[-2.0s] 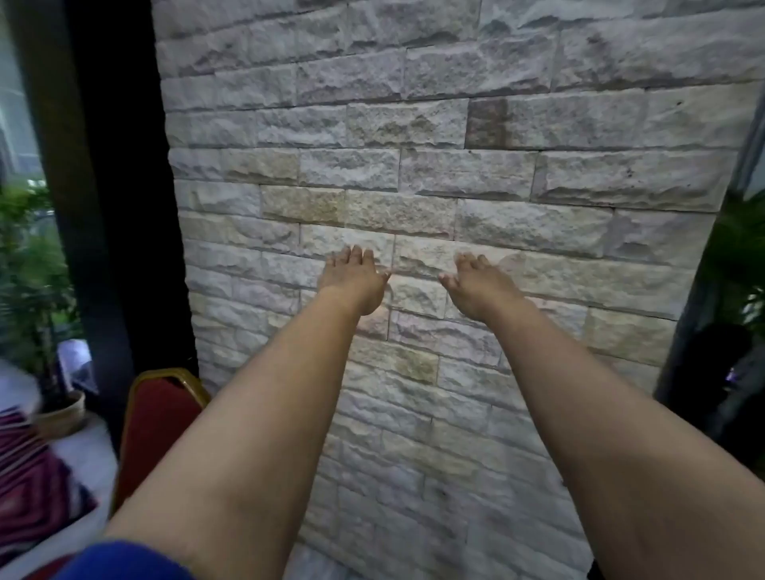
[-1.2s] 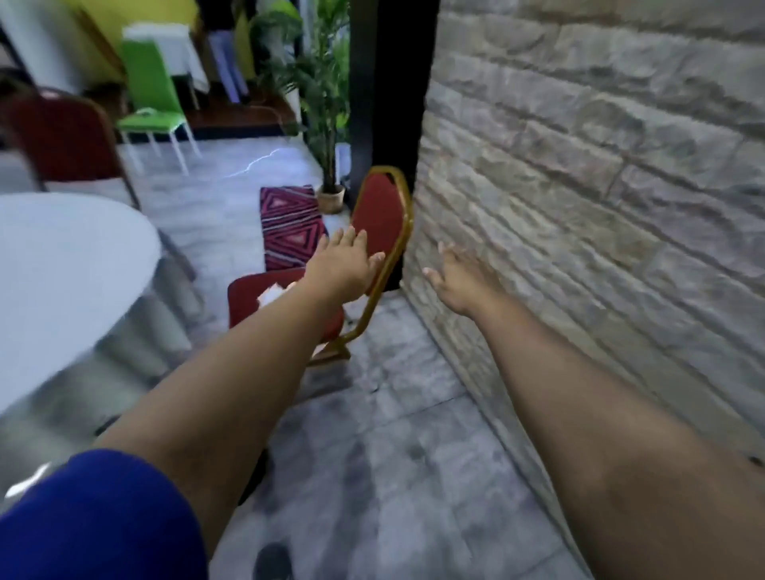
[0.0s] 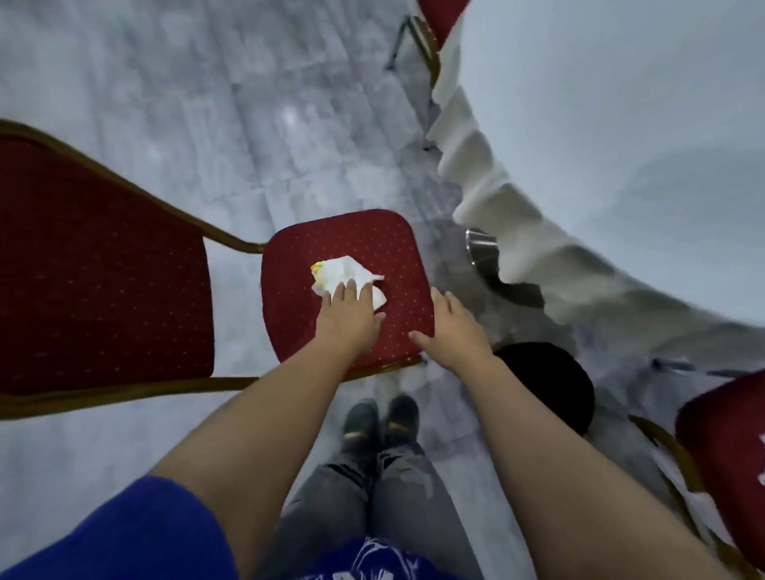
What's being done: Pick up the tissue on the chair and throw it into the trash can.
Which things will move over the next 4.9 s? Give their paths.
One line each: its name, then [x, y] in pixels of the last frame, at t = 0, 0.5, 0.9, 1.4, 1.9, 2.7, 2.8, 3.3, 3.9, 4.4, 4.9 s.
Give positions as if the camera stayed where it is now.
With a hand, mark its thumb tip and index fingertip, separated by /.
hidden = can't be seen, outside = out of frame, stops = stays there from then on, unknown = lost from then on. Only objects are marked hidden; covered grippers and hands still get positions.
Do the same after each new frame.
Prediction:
crumpled white tissue with a small yellow piece: [344, 277] [344, 277] [350, 285] [342, 305] [361, 313] [514, 393] [522, 403] [533, 402] [545, 394] stops
left hand: [381, 310]/[365, 281] [360, 306]/[338, 278] [351, 275]/[338, 251] [346, 286]/[335, 281] [368, 301]/[365, 298] [548, 386]/[533, 383] [562, 390]/[542, 390] [564, 385]/[539, 374] [623, 417]/[605, 391] outside outside
right hand: [410, 330]/[438, 285] [375, 326]/[386, 278] [348, 318]/[357, 268] [356, 298]/[350, 279] [374, 313]/[372, 287] [531, 396]/[545, 377] [541, 406]/[555, 387] [559, 417]/[577, 386] [644, 439]/[667, 428] outside outside

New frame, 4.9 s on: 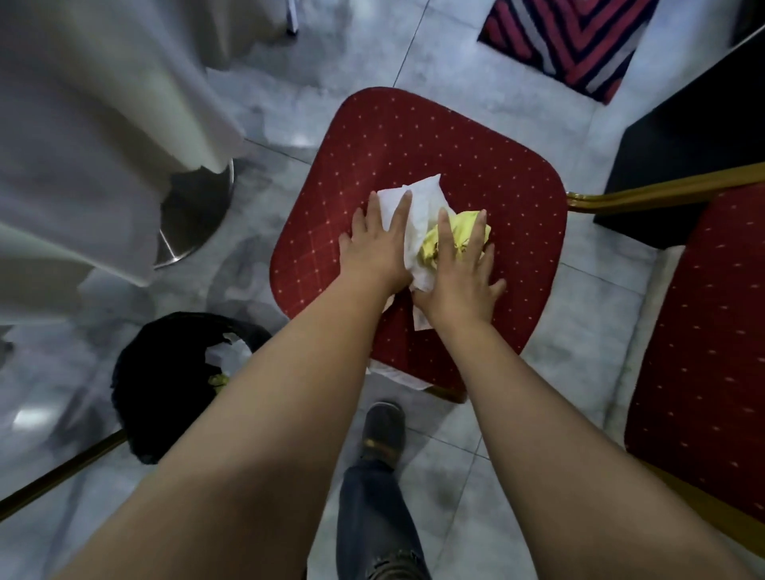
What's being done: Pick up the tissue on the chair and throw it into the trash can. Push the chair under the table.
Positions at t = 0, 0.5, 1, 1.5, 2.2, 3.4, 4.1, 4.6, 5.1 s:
white tissue with a crumpled yellow wad: [430, 233] [412, 247] [253, 336] [208, 390] stops
left hand: [416, 265]/[405, 191] [390, 260]/[389, 247] [175, 386]/[188, 373] [96, 407]/[130, 402] outside unknown
right hand: [409, 285]/[444, 211] [406, 270]/[408, 227] [162, 387]/[169, 347] [144, 439]/[143, 382] outside unknown

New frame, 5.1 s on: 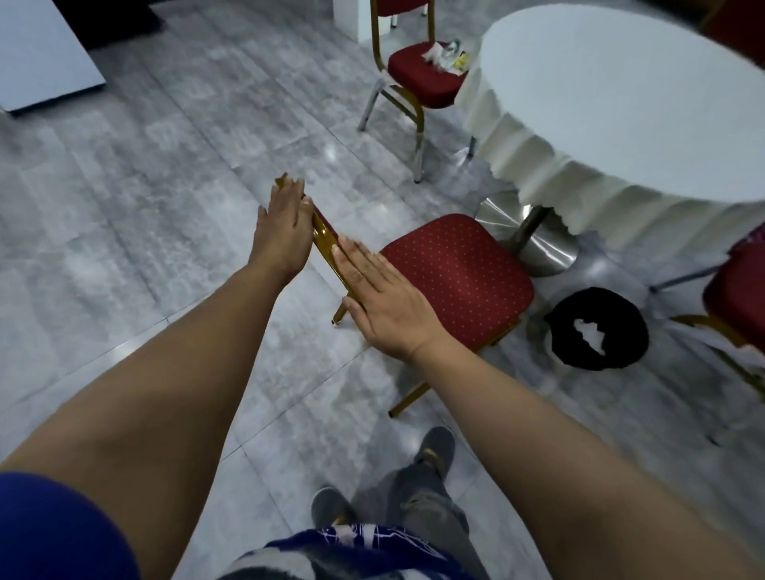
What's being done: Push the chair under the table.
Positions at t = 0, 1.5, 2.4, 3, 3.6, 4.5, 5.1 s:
red padded chair with gold frame: [418, 281] [536, 166] [535, 149] [456, 249] stops
red padded chair with gold frame: [741, 299] [741, 299] [741, 299] [741, 299] [741, 299] [741, 299] outside
left hand: [304, 197]/[298, 178] [487, 106]/[465, 99] [503, 95]/[487, 79] [714, 189]/[700, 169] outside outside outside
right hand: [349, 293]/[342, 247] [533, 171]/[527, 138] [556, 155]/[552, 129] [753, 243]/outside outside outside outside

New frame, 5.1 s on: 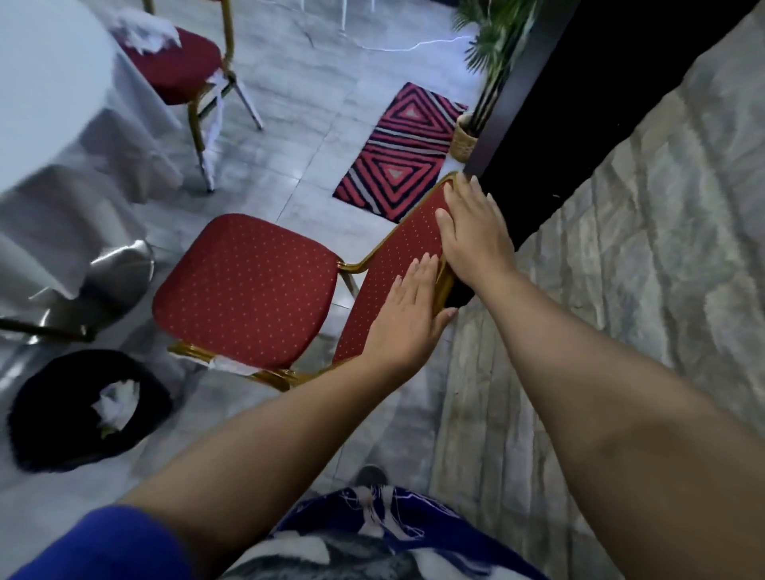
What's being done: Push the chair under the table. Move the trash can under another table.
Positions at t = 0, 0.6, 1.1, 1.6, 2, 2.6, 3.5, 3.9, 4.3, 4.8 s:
red padded chair with gold frame: [317, 299] [314, 291] [274, 264] [242, 249] [216, 237] [208, 223] [227, 212] [257, 227] stops
left hand: [454, 304]/[431, 255] [429, 290]/[410, 245] [350, 246]/[332, 200] [271, 213]/[257, 166] [225, 192]/[209, 147] [221, 154]/[202, 114] [175, 158]/[148, 131] [3, 290]/outside outside [6, 445]/outside
right hand: [442, 207]/[451, 180] [415, 193]/[415, 168] [333, 154]/[336, 127] [269, 125]/[279, 110] [219, 104]/[233, 86] [198, 76]/[205, 60] [156, 90]/[154, 70] [39, 220]/[37, 196] [23, 372]/[38, 346] [100, 379]/[115, 355]

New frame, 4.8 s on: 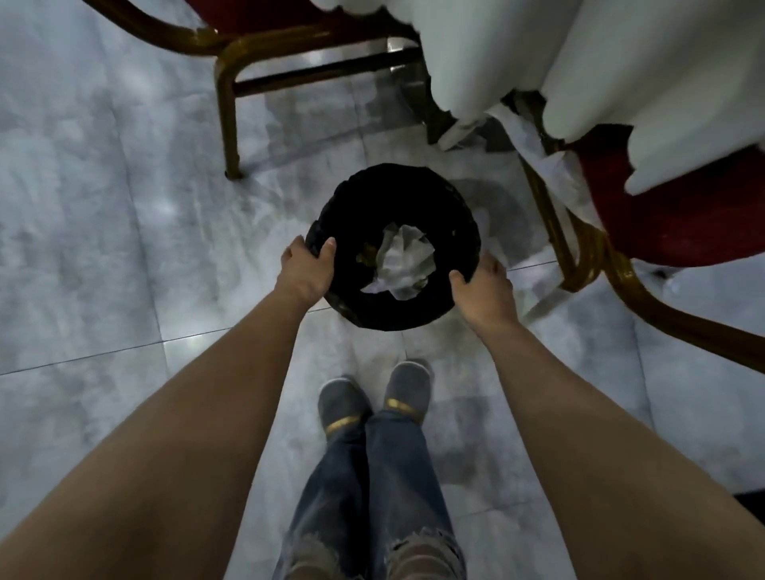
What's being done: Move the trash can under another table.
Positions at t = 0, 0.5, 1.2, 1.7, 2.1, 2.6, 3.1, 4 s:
round black trash can: [394, 246] [406, 252] [637, 531] outside outside outside outside outside
left hand: [330, 238]/[298, 237] [325, 220]/[324, 238] [698, 497]/[515, 397] unknown
right hand: [455, 267]/[486, 248] [469, 270]/[483, 264] outside outside outside outside outside outside

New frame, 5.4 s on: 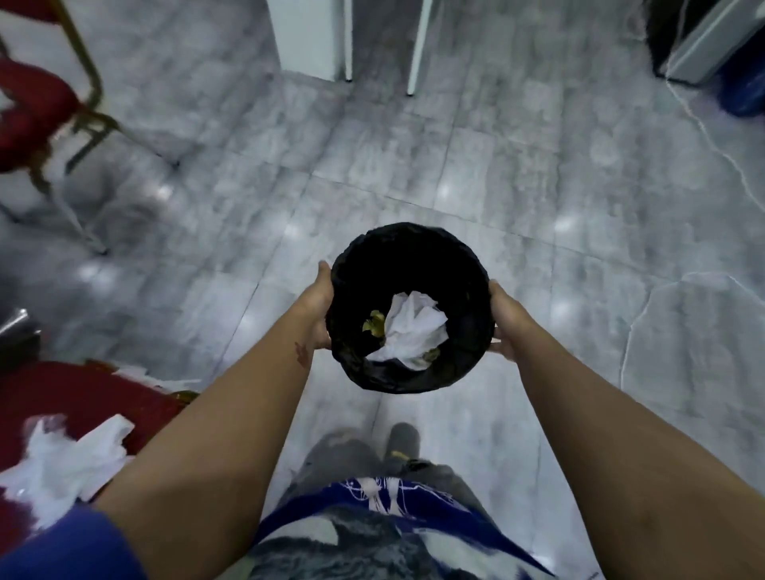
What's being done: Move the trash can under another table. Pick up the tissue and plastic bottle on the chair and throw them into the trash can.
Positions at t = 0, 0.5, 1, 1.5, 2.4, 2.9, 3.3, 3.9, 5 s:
round black trash can: [410, 307] [261, 181] [127, 149] [72, 205] [124, 272] [109, 263] [88, 271] stops
white tissue and clear plastic bottle: [66, 464] [66, 464] [66, 464] [66, 464] [66, 464] [66, 464] [66, 464] [66, 464] [59, 442]
left hand: [323, 254]/[360, 287] [147, 137]/[191, 151] outside/[40, 109] outside/[12, 218] [68, 291]/[102, 302] [70, 287]/[90, 308] [50, 310]/[59, 338] [73, 439]/[86, 484] [20, 470]/[49, 456]
right hand: [483, 275]/[467, 296] [292, 116]/[300, 146] [118, 65]/[142, 97] [28, 127]/[62, 147] [96, 230]/[110, 231] [89, 229]/[87, 222] [49, 276]/[23, 275] [59, 418]/outside [67, 435]/[16, 442]

